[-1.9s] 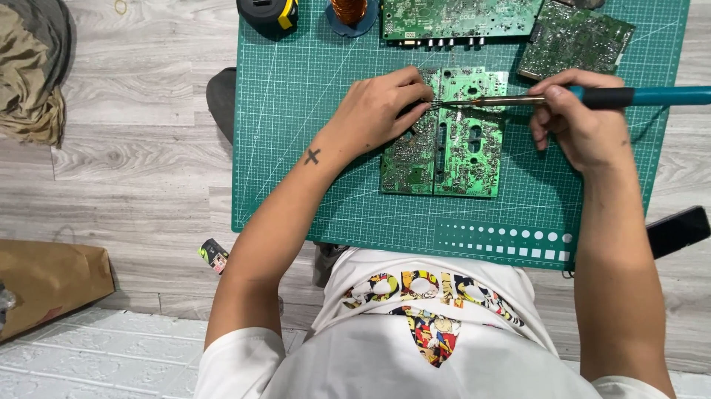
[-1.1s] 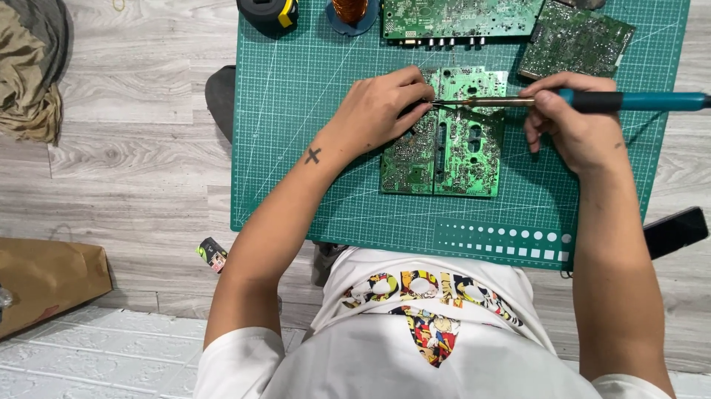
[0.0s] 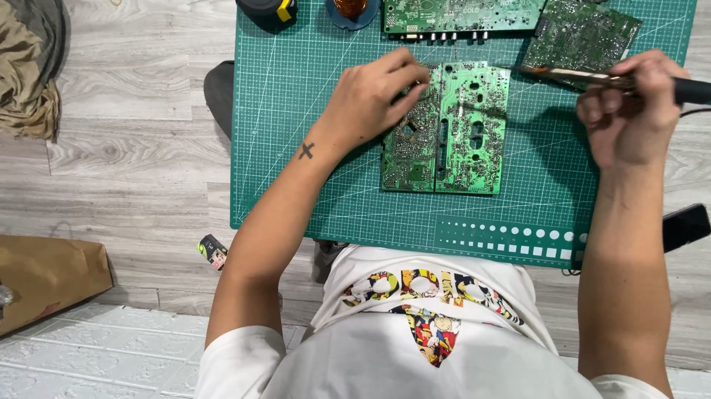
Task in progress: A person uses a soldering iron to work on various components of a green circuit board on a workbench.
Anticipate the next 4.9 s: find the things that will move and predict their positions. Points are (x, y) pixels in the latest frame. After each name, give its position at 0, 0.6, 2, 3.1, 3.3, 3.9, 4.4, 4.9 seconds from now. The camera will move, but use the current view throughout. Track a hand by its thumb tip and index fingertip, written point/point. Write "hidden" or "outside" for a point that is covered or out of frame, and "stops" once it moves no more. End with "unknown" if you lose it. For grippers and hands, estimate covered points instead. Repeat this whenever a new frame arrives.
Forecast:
teal and black soldering iron: (644, 85) (616, 97) (611, 103) (605, 97) (604, 98) (598, 101) (591, 103) (603, 103)
two-tone green circuit board with slots: (443, 129) (442, 129) (444, 146) stops
left hand: (425, 86)/(422, 82) (405, 77)/(402, 74) (389, 131)/(397, 135) (434, 101)/(433, 92) stops
right hand: (634, 63)/(614, 78) (592, 91)/(570, 93) (581, 106)/(562, 109) (566, 92)/(553, 96) (565, 94)/(552, 94) (558, 97)/(546, 96) (548, 99)/(537, 99) (559, 97)/(546, 97)

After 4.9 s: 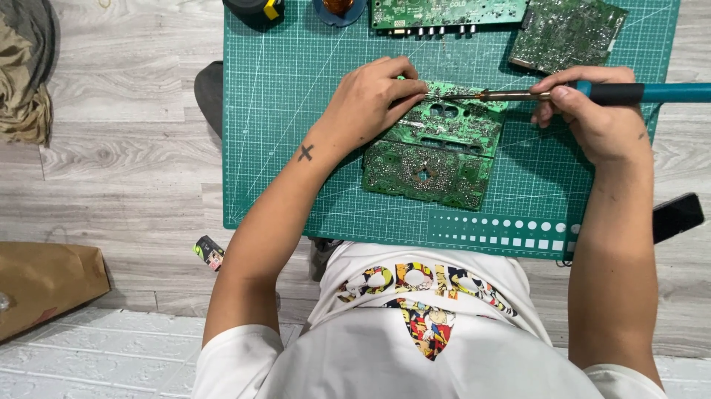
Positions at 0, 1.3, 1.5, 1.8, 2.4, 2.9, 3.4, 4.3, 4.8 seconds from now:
left hand: (425, 93)/(422, 90) (425, 97)/(422, 89) (424, 100)/(423, 91) (419, 103)/(418, 97) (425, 109)/(424, 102) (422, 102)/(421, 94) (423, 112)/(420, 107) (418, 105)/(415, 100) (418, 105)/(415, 100)

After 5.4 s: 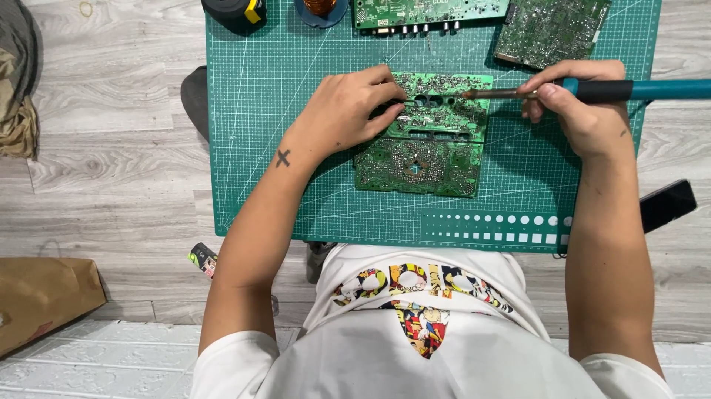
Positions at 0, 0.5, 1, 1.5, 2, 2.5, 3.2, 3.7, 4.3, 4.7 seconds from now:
teal and black soldering iron: (578, 91) (575, 89) (576, 88) (579, 88) (591, 88) (538, 150) (610, 118) (620, 139) (601, 166) (587, 134)
two-tone green circuit board with slots: (421, 134) (420, 135) (423, 134) (421, 134) (419, 135) (419, 135) (419, 135) (424, 140) (415, 154) (420, 140)
thin metal tweezers: (403, 101) (399, 93) (399, 91) (398, 92) (379, 74) (365, 68) (343, 78) hidden hidden hidden
left hand: (402, 106)/(399, 98) (398, 96)/(395, 88) (397, 92)/(396, 86) (397, 92)/(394, 86) (378, 78)/(377, 72) (364, 72)/(363, 67) (344, 104)/(352, 73) (350, 136)/(359, 96) (353, 184)/(340, 135) (380, 198)/(336, 182)
right hand: (534, 84)/(522, 87) (531, 83)/(518, 85) (534, 79)/(518, 85) (536, 80)/(520, 88) (551, 82)/(535, 94) (514, 188)/(497, 207) (585, 139)/(584, 153) (634, 131)/(612, 140) (594, 146)/(570, 158) (568, 115)/(539, 122)

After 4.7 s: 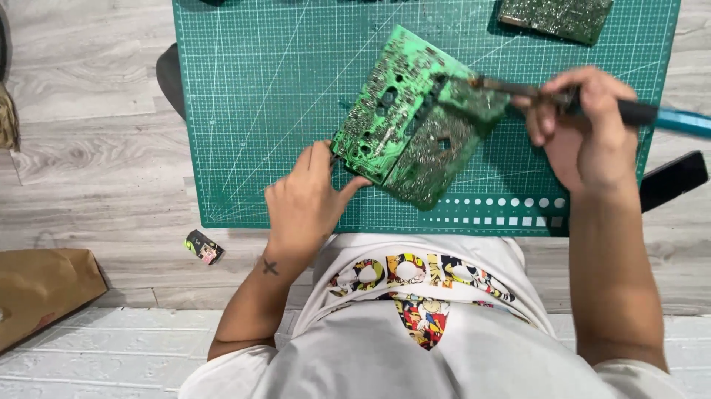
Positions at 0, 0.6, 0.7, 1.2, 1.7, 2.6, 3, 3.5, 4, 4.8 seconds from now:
teal and black soldering iron: (605, 106) (585, 50) (587, 52) (585, 60) (587, 61) (589, 56) (584, 58) (574, 64) (570, 65) (585, 66)
thin metal tweezers: hidden hidden hidden hidden hidden (389, 59) (389, 60) (372, 46) (373, 46) (362, 48)
left hand: (374, 183)/(325, 168) (370, 78)/(336, 73) (393, 57)/(368, 37) (377, 43)/(367, 48) (394, 56)/(397, 36) (390, 62)/(391, 44) (389, 60)/(388, 52) (377, 49)/(373, 40) (375, 50)/(372, 45) (367, 56)/(366, 50)
right hand: (584, 85)/(550, 94) (554, 34)/(521, 36) (554, 39)/(522, 43) (543, 51)/(519, 59) (543, 52)/(520, 60) (547, 44)/(522, 50) (542, 49)/(516, 58) (533, 58)/(509, 56) (527, 58)/(504, 58) (551, 66)/(516, 75)

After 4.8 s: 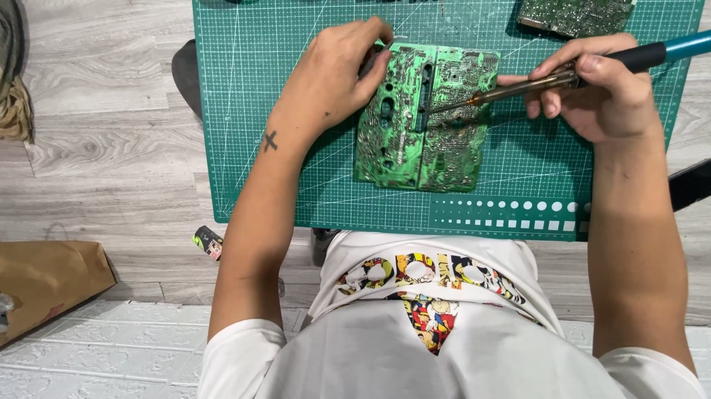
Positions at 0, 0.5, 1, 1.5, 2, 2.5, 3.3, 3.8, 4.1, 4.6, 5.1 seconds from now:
teal and black soldering iron: (609, 67) (585, 68) (585, 69) (580, 69) (583, 65) (609, 80) (593, 79) (616, 66) (611, 75) stops
two-tone green circuit board with slots: (425, 117) (427, 115) (427, 114) (425, 115) (426, 115) (400, 113) (400, 113) (402, 122) stops
left hand: (387, 52)/(386, 46) (387, 54)/(383, 44) (389, 57)/(384, 47) (387, 55)/(384, 46) (378, 150)/(372, 135) (290, 94)/(291, 71) (372, 61)/(334, 45) (396, 59)/(391, 58) (417, 84)/(406, 81) (426, 95)/(418, 89) (429, 101)/(413, 99)
right hand: (574, 66)/(537, 74) (544, 66)/(520, 65) (544, 69)/(519, 73) (539, 67)/(514, 69) (555, 54)/(521, 72) (576, 78)/(544, 92) (559, 83)/(531, 93) (583, 47)/(544, 66) (577, 58)/(540, 76) stops

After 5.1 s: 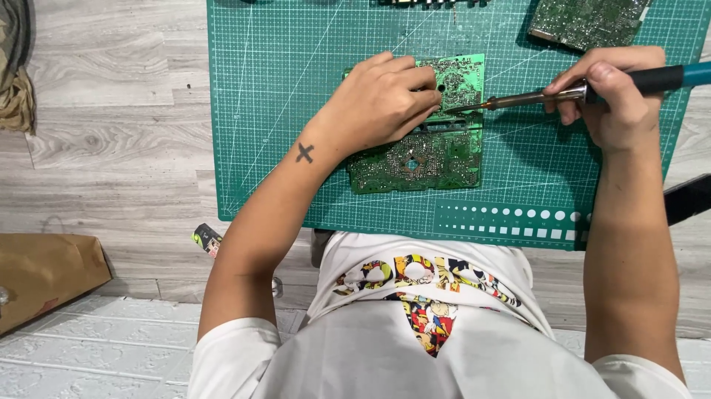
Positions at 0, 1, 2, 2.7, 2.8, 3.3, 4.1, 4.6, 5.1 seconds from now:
teal and black soldering iron: (622, 85) (619, 85) (615, 89) (613, 91) (613, 92) (612, 91) (646, 80) (612, 101) (657, 110)
two-tone green circuit board with slots: (416, 124) (416, 124) (413, 125) (414, 125) (414, 126) (414, 125) (412, 123) (414, 125) (430, 101)
left hand: (440, 103)/(424, 101) (440, 102)/(425, 100) (429, 97)/(425, 88) (432, 93)/(417, 94) (432, 93)/(417, 94) (434, 97)/(423, 92) (369, 141)/(362, 132) (353, 175)/(352, 160) (318, 72)/(351, 47)
right hand: (584, 66)/(551, 81) (581, 67)/(548, 85) (578, 69)/(550, 88) (574, 73)/(545, 90) (573, 73)/(544, 90) (573, 73)/(546, 90) (609, 56)/(569, 72) (571, 77)/(543, 94) (620, 91)/(586, 112)

